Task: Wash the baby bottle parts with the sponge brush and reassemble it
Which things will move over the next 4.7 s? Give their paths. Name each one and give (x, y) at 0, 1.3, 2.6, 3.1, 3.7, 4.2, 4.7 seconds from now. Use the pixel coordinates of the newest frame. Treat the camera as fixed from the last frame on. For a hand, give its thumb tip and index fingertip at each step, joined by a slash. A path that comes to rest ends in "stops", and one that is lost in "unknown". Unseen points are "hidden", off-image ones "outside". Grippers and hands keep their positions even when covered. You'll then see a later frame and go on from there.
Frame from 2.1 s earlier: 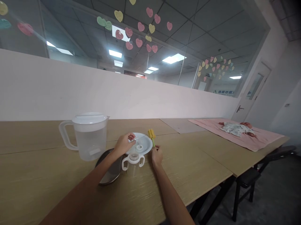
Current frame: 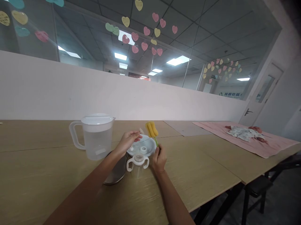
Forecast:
yellow sponge brush with green handle: (154, 135) (142, 146) (147, 140) (147, 142) (144, 145) (147, 140) (148, 140)
thin straw with white weighted end: (138, 134) (130, 129) (112, 160) (113, 168) stops
clear plastic bottle cap: (135, 149) (135, 149) (135, 149) (135, 149) (135, 146) (135, 144) (134, 141)
left hand: (141, 134)/(142, 134) (133, 127)/(134, 125) (117, 155)/(116, 156) unknown
right hand: (158, 149)/(156, 145) (154, 152)/(152, 155) (158, 149)/(156, 144) (158, 149)/(155, 145) (157, 150)/(154, 148) (159, 149)/(156, 147) (161, 149)/(157, 147)

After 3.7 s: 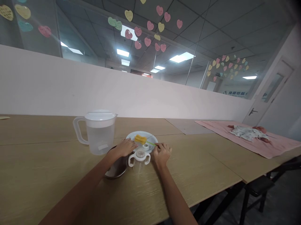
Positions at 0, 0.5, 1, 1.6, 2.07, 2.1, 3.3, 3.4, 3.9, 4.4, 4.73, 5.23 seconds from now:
yellow sponge brush with green handle: (145, 141) (148, 137) (150, 137) (151, 137) (150, 137) (151, 137) (150, 141) (149, 142) (153, 140) (148, 138) stops
clear plastic bottle cap: (136, 142) (136, 140) (136, 138) (138, 140) (137, 140) (137, 140) (144, 137) (142, 139) (146, 135) (135, 129) (122, 146) (124, 151)
left hand: (138, 145)/(136, 149) (137, 144)/(138, 137) (134, 140)/(139, 132) (133, 143)/(144, 134) (139, 141)/(139, 138) (139, 140)/(139, 137) (145, 135)/(143, 137) (143, 134)/(139, 143) (146, 139)/(146, 128) (133, 133)/(136, 124) (120, 148)/(124, 142) (124, 151)/(127, 146)
right hand: (158, 147)/(155, 145) (160, 146)/(157, 144) (162, 146)/(158, 144) (163, 146)/(160, 144) (162, 146)/(159, 144) (162, 146)/(159, 144) (163, 147)/(161, 148) (163, 146)/(160, 148) (165, 144)/(160, 148) (162, 143)/(158, 147) stops

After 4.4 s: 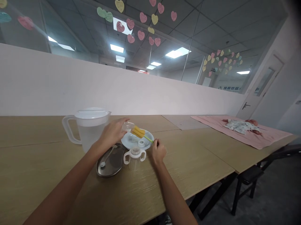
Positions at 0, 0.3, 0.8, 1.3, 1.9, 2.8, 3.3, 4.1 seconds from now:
clear plastic bottle cap: (128, 127) (116, 144) (117, 150) (118, 152) stops
translucent silicone nipple: (132, 139) (132, 139) (132, 139) (132, 139) (132, 139) (132, 138) (132, 137) (130, 133)
left hand: (127, 131)/(130, 121) (114, 147)/(119, 141) (118, 150)/(122, 144) (119, 148)/(127, 137) (136, 143)/(137, 142) unknown

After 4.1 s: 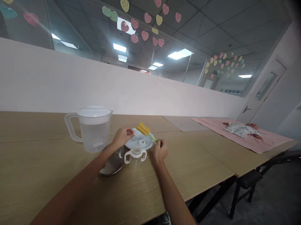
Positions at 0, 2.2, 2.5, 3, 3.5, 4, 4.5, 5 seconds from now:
translucent silicone nipple: (132, 133) (135, 125) (134, 126) (138, 126) (136, 127) (113, 158) stops
left hand: (134, 135)/(134, 135) (136, 127)/(128, 126) (137, 127)/(128, 126) (137, 128)/(128, 127) (135, 127)/(128, 127) (112, 156)/(116, 153) (117, 149)/(120, 147) (119, 145)/(123, 145)

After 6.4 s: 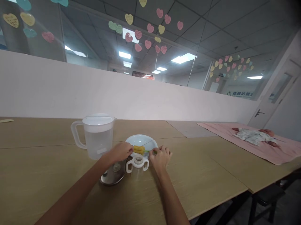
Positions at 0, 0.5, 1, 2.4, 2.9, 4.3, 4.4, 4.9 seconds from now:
yellow sponge brush with green handle: (144, 151) (143, 149) (144, 147) (153, 142) (155, 144) (155, 146) (155, 146) (156, 144)
white screw collar ring: hidden (134, 151) (133, 151) (144, 140) (141, 139) (144, 144) (144, 144) (122, 151)
left hand: (131, 152)/(132, 155) (136, 151)/(135, 157) (138, 153)/(135, 157) (142, 144)/(143, 144) (140, 142)/(141, 143) (142, 148)/(149, 141) (143, 148)/(148, 140) (127, 150)/(126, 145)
right hand: (155, 151)/(153, 152) (153, 147)/(151, 149) (156, 146)/(153, 149) (163, 141)/(164, 147) (166, 144)/(164, 148) (163, 143)/(162, 149) (163, 143)/(163, 149) (166, 144)/(164, 147)

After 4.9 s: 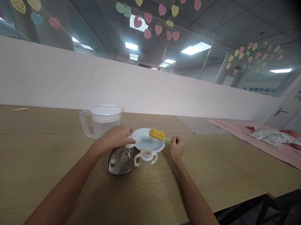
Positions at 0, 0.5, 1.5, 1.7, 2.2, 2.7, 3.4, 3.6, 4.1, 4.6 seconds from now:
yellow sponge brush with green handle: (163, 137) (158, 140) (172, 129) (173, 127) (160, 135) (157, 135) (152, 139) (153, 139) (174, 129) (175, 136)
clear baby bottle with white handles: (146, 159) (146, 159) (154, 144) (149, 135) (138, 133) (135, 131) (137, 137) (135, 135) (133, 136) (154, 150)
white screw collar ring: (130, 142) (123, 160) (125, 158) stops
left hand: (135, 142)/(134, 137) (129, 158)/(126, 154) (157, 152)/(156, 136) (154, 140)/(153, 127) (142, 136)/(148, 127) (140, 133)/(145, 125) (143, 140)/(151, 134) (140, 138)/(149, 131) (141, 137)/(146, 131) (159, 153)/(160, 135)
right hand: (175, 138)/(172, 142) (172, 139)/(169, 142) (178, 135)/(172, 141) (178, 134)/(172, 142) (174, 135)/(172, 143) (173, 135)/(172, 143) (164, 139)/(163, 145) (171, 138)/(169, 144) (178, 139)/(174, 142) unknown

